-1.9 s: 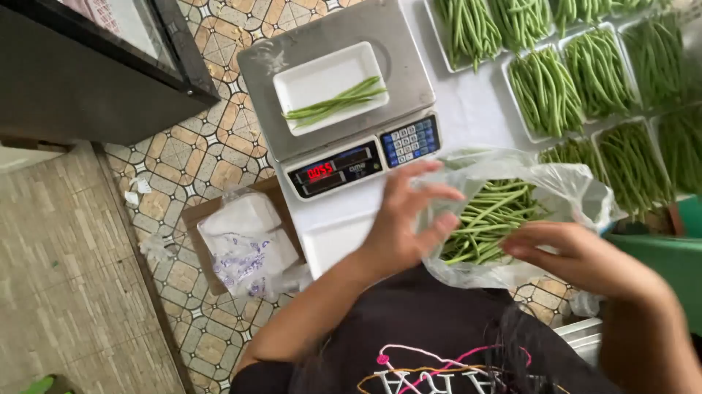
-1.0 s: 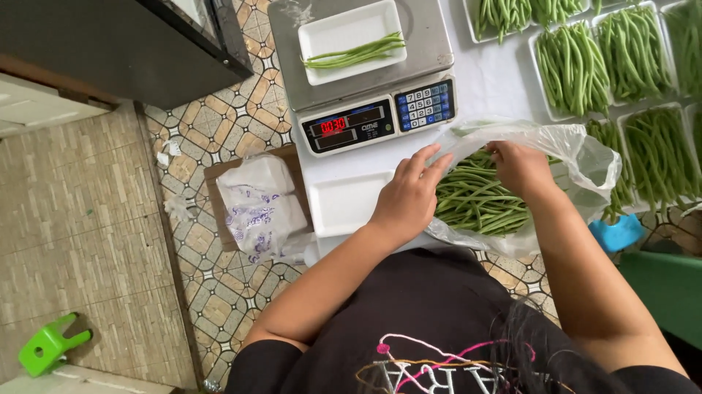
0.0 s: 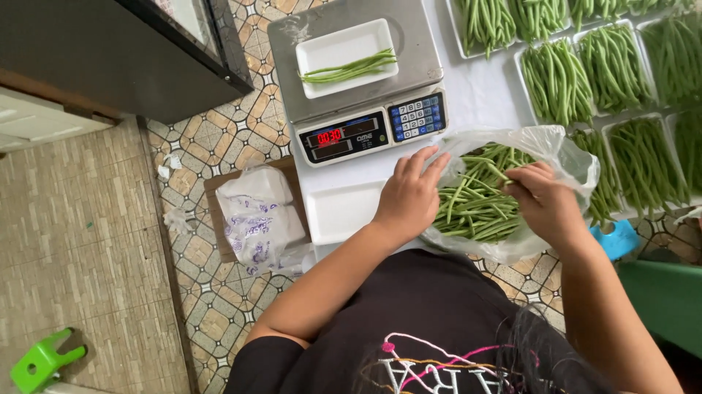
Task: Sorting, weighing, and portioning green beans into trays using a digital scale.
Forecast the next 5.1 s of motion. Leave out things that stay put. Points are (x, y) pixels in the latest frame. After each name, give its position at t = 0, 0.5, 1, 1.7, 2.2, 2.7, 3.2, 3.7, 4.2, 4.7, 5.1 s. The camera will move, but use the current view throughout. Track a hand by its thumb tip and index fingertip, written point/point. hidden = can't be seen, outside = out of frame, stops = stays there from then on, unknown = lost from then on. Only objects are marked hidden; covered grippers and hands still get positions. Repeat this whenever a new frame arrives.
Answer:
small bunch of green beans: (502, 176) (527, 154) (544, 158) (527, 158) (553, 159) (497, 163) (458, 160) (485, 160) (481, 160) (473, 163) (468, 163)
left hand: (430, 189)/(447, 156) (527, 185)/(520, 138) (530, 189)/(526, 178) (511, 177)/(517, 175) (456, 142)/(467, 142) (490, 151)/(509, 150) (459, 145)/(472, 143) (485, 179)/(485, 154) (479, 185)/(478, 144) (470, 183)/(475, 147) (467, 182)/(478, 167)
right hand: (505, 188)/(505, 180) (524, 160)/(519, 150) (550, 145)/(545, 150) (528, 159)/(539, 141) (594, 139)/(607, 133) (519, 202)/(510, 206) (535, 150)/(553, 127) (485, 166)/(494, 158) (478, 173)/(483, 174) (481, 164)/(484, 156) (465, 162)/(479, 155)

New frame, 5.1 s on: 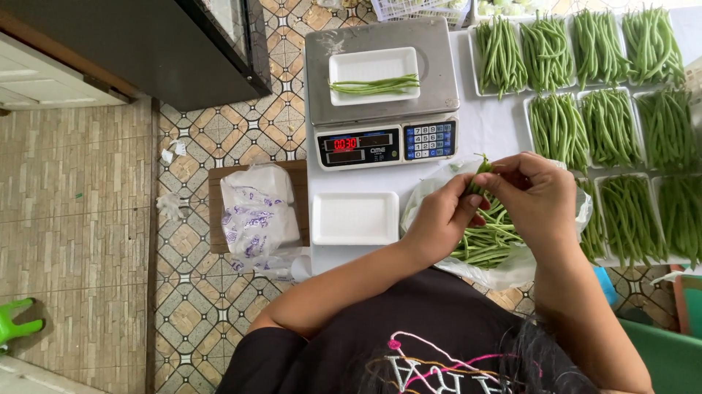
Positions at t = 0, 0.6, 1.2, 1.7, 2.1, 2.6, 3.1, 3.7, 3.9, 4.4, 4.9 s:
small bunch of green beans: (479, 178) (383, 147) (359, 76) (359, 81) (374, 82) stops
small bunch of green beans: hidden hidden hidden hidden hidden hidden hidden (505, 213) (516, 223) (523, 219) (490, 200)
left hand: (477, 194)/(487, 184) (378, 144)/(386, 147) (298, 173)/(302, 163) (292, 183)/(298, 175) (316, 186)/(317, 180) (424, 220)/(445, 200) (414, 233)/(436, 212) (431, 227)/(445, 210) (485, 229)/(492, 214) (497, 213)/(497, 194) (459, 172)/(467, 174)
right hand: (477, 177)/(490, 173) (390, 156)/(382, 154) (361, 79)/(361, 72) (365, 84)/(358, 67) (422, 126)/(404, 101) (485, 237)/(483, 227) (445, 232)/(453, 225) (498, 212)/(498, 207) (529, 208)/(523, 206) (562, 194)/(557, 191) (520, 211)/(522, 205)

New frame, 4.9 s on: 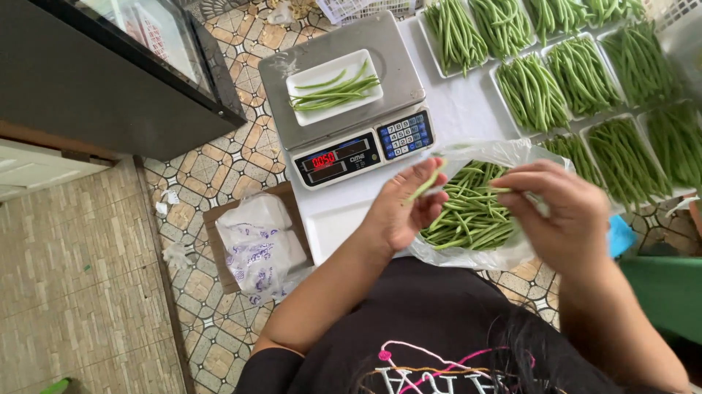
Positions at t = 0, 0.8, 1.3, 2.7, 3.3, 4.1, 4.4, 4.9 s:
small bunch of green beans: (466, 186) (454, 177) (418, 175) (336, 81) (323, 79) hidden hidden hidden
left hand: (430, 164)/(440, 163) (434, 178)/(453, 176) (422, 168)/(437, 173) (286, 212)/(289, 199) (381, 198)/(386, 187) (462, 181)/(475, 172) (444, 201)/(451, 201) (451, 187)/(463, 182)
right hand: (495, 193)/(496, 187) (450, 175)/(447, 168) (416, 163)/(409, 142) (333, 78)/(330, 69) (480, 224)/(476, 211) (493, 217)/(499, 211) (502, 203)/(508, 204) (480, 210)/(479, 202)

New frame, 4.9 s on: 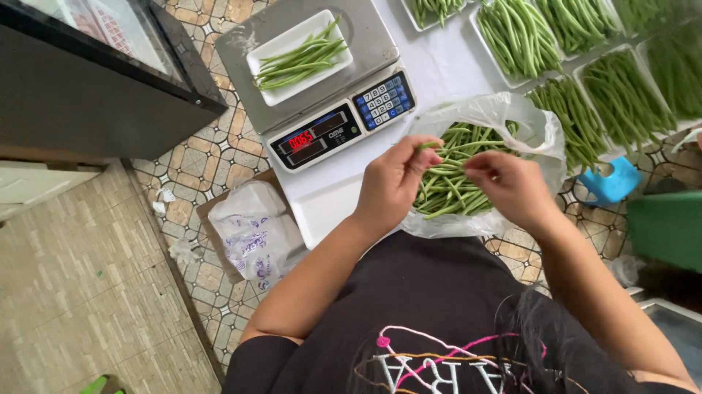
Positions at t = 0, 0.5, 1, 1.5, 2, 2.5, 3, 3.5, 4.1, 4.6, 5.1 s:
larger bunch of green beans: (428, 150) (404, 174) (449, 183) (405, 177) (410, 183) (415, 187) (414, 197) (426, 188) (375, 178) (417, 177) (441, 159)
left hand: (428, 154)/(441, 147) (406, 173)/(416, 166) (457, 172)/(465, 164) (397, 157)/(417, 155) (406, 166)/(423, 162) (412, 170)/(430, 164) (412, 173)/(427, 171) (417, 161)/(435, 149) (366, 152)/(383, 139) (412, 163)/(430, 157) (436, 160)/(449, 145)
right hand: (468, 173)/(467, 164) (425, 181)/(428, 178) (460, 152)/(455, 148) (465, 182)/(466, 175) (445, 172)/(450, 170) (435, 188)/(436, 182) (552, 240)/(551, 234) (495, 239)/(482, 247) (468, 157)/(470, 147) (451, 165)/(455, 167) (443, 159)/(444, 157)

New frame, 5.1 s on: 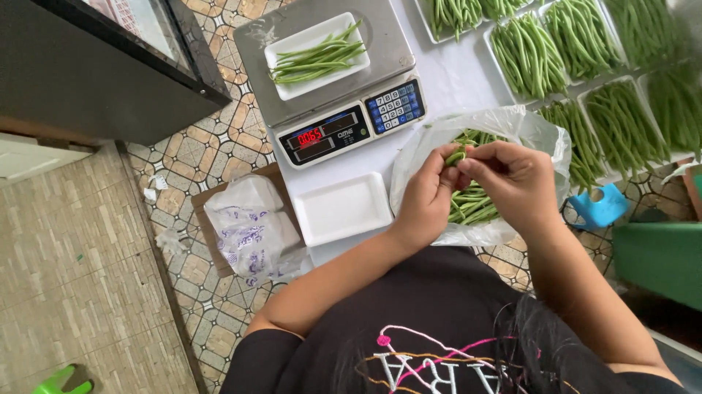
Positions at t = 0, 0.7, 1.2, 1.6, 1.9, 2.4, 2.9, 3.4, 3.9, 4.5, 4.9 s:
larger bunch of green beans: (455, 164) (415, 173) (428, 173) (452, 169) (410, 163) (391, 175) (392, 178) (406, 189) (425, 187) (432, 185) (427, 175)
left hand: (449, 165)/(464, 151) (412, 161)/(424, 152) (428, 163)/(440, 158) (444, 158)/(455, 144) (406, 142)/(411, 128) (382, 149)/(384, 136) (383, 153)/(386, 138) (403, 166)/(407, 152) (428, 163)/(434, 152) (423, 154)/(431, 149) (414, 146)/(418, 137)
right hand: (458, 164)/(459, 162) (461, 171)/(459, 169) (533, 200)/(526, 199) (462, 175)/(461, 165) (465, 174)/(464, 171) (482, 163)/(479, 161) (429, 208)/(426, 202) (421, 189)/(424, 185) (542, 190)/(550, 191) (477, 247)/(479, 246) (435, 224)/(430, 231)

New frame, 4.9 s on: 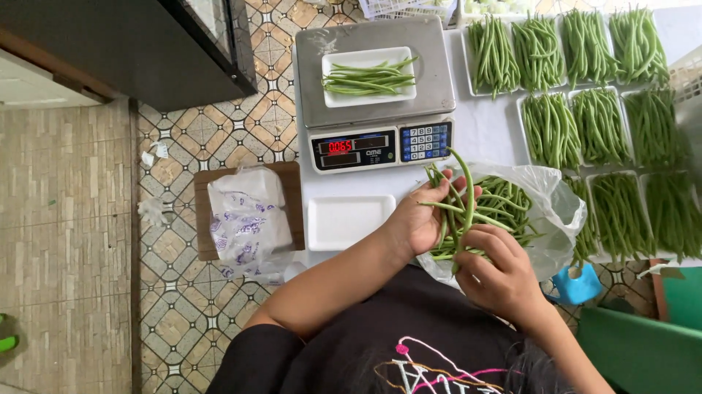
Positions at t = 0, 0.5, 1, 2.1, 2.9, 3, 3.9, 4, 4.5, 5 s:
larger bunch of green beans: (457, 208) (440, 205) (445, 201) (369, 141) (356, 77) (359, 78) (377, 73) stops
left hand: (447, 179)/(452, 172) (439, 176)/(443, 170) (445, 183)/(446, 183) (359, 133)/(364, 126) (307, 107)/(292, 97) (307, 97)/(294, 82) (372, 73)/(359, 48) (376, 74)/(363, 44) (476, 223)/(482, 214) (457, 220)/(499, 204)
right hand: (461, 253)/(455, 258) (443, 231)/(440, 227) (448, 186)/(439, 182) (379, 161)/(374, 157) (364, 69)/(368, 66) (362, 69)/(368, 64) (395, 21)/(387, 4) (407, 26)/(397, 7) (495, 264)/(476, 249) (486, 255)/(476, 237)

